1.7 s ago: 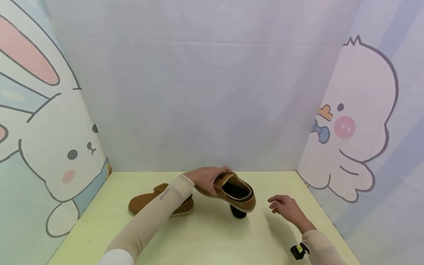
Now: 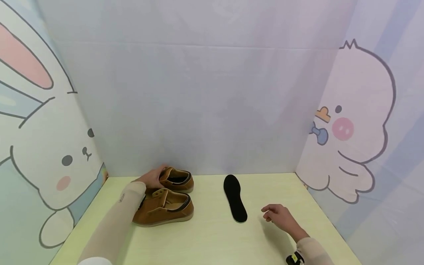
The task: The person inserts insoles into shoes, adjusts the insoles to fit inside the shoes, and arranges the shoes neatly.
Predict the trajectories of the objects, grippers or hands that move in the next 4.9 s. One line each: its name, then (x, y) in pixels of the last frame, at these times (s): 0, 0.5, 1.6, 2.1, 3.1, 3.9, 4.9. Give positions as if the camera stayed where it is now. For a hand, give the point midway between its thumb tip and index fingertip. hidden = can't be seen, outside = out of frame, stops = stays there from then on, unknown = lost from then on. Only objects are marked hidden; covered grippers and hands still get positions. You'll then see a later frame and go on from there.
brown leather shoe: (163, 210) (163, 210) (163, 210) (162, 207) (165, 209) (205, 216) (210, 218)
left hand: (167, 180) (165, 182) (160, 183) (157, 204) (161, 208) (200, 213) (207, 201)
right hand: (267, 216) (265, 215) (261, 213) (258, 213) (257, 215) (255, 214) (239, 202)

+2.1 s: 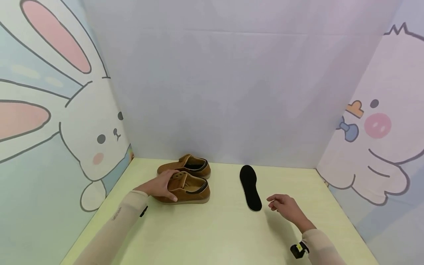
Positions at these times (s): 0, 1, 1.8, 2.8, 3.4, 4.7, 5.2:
brown leather shoe: (182, 189) (185, 191) (221, 202) (226, 204) (227, 204) stops
left hand: (176, 187) (180, 191) (216, 199) (223, 188) (223, 198) (229, 212) (221, 210)
right hand: (273, 205) (272, 206) (270, 206) (254, 193) (235, 189) (237, 202) (237, 202)

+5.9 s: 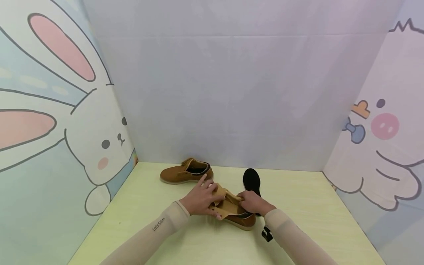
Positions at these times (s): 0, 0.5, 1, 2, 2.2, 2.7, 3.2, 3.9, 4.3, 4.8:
black insole: (252, 186) (252, 186) (252, 186) (252, 186) (252, 186) (254, 191) (255, 190) (258, 194) (258, 196) (261, 189)
right hand: (239, 205) (239, 205) (239, 205) (237, 201) (238, 193) (247, 192) (255, 199) (259, 199) (259, 202) (262, 192)

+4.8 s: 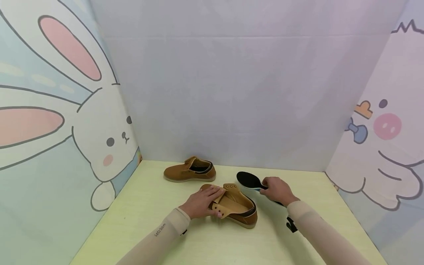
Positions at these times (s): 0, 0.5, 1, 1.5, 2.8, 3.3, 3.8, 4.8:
black insole: (262, 187) (256, 183) (251, 197) (242, 198) (232, 201) (227, 200) stops
right hand: (264, 191) (259, 190) (255, 203) (244, 203) (234, 206) (229, 204) (225, 203) (224, 204)

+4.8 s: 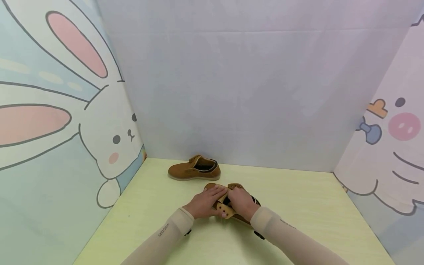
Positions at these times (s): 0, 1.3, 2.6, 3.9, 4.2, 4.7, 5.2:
right hand: (229, 204) (247, 217) unknown

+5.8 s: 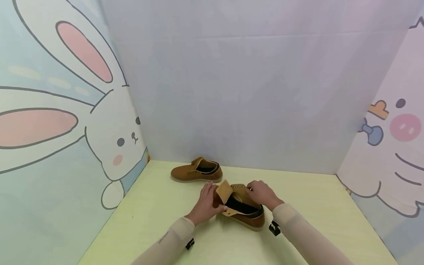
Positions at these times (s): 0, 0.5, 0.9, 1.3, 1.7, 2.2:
left hand: (222, 198) (230, 205) (232, 207) (233, 204) (239, 198) unknown

